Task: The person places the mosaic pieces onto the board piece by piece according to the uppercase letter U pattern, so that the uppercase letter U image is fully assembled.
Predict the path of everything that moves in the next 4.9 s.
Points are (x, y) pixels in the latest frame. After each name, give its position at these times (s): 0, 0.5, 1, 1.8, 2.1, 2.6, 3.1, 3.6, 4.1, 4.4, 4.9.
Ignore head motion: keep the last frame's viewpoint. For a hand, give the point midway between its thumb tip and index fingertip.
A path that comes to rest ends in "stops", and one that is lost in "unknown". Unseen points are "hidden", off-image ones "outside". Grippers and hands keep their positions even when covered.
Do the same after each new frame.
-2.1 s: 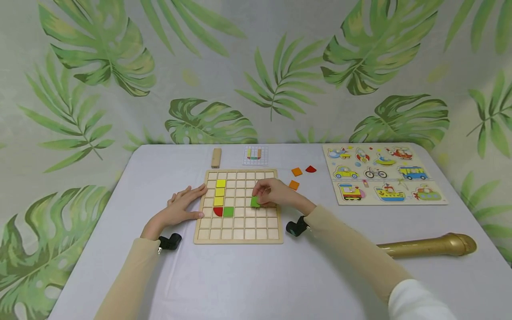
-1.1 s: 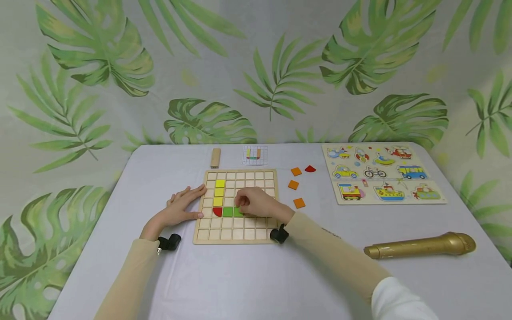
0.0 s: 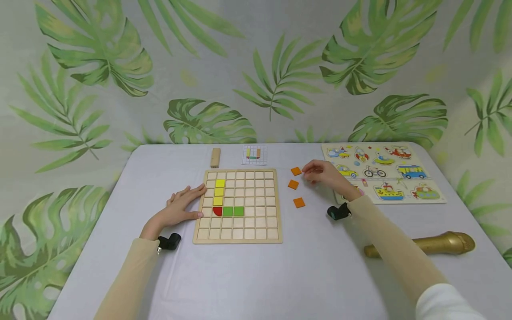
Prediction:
red quarter-circle tile: (309, 169) (309, 169) (308, 169) (301, 175) (285, 186) (255, 209) (248, 211) stops
right hand: (306, 174) (313, 167) (310, 169) (304, 174) (288, 182) (259, 204) (251, 209) (250, 207) (259, 200) (279, 192) (303, 191)

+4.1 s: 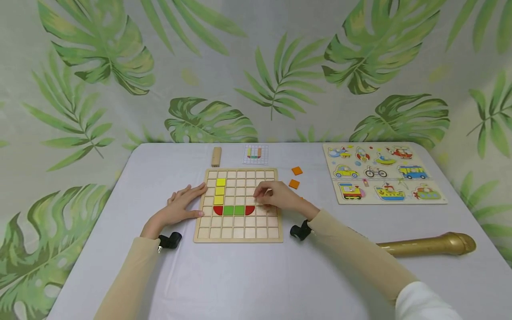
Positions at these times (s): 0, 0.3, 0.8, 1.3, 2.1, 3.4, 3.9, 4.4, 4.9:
orange square tile: (300, 203) (300, 203) (300, 203) (300, 203) (301, 203) (252, 200) stops
right hand: (260, 200) (280, 192) (304, 190) (305, 195) (302, 201) (255, 196) (252, 198) (270, 184) (301, 173)

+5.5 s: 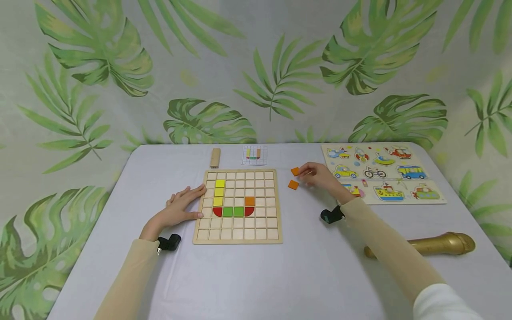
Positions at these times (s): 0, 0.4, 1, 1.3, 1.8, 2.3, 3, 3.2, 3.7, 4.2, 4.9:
orange square tile: (293, 185) (293, 184) (292, 184) (291, 185) (273, 186) (253, 189) (249, 192) stops
right hand: (302, 176) (298, 182) (295, 184) (293, 184) (274, 182) (255, 185) (252, 189) (257, 184) (290, 169) (301, 166) (298, 170)

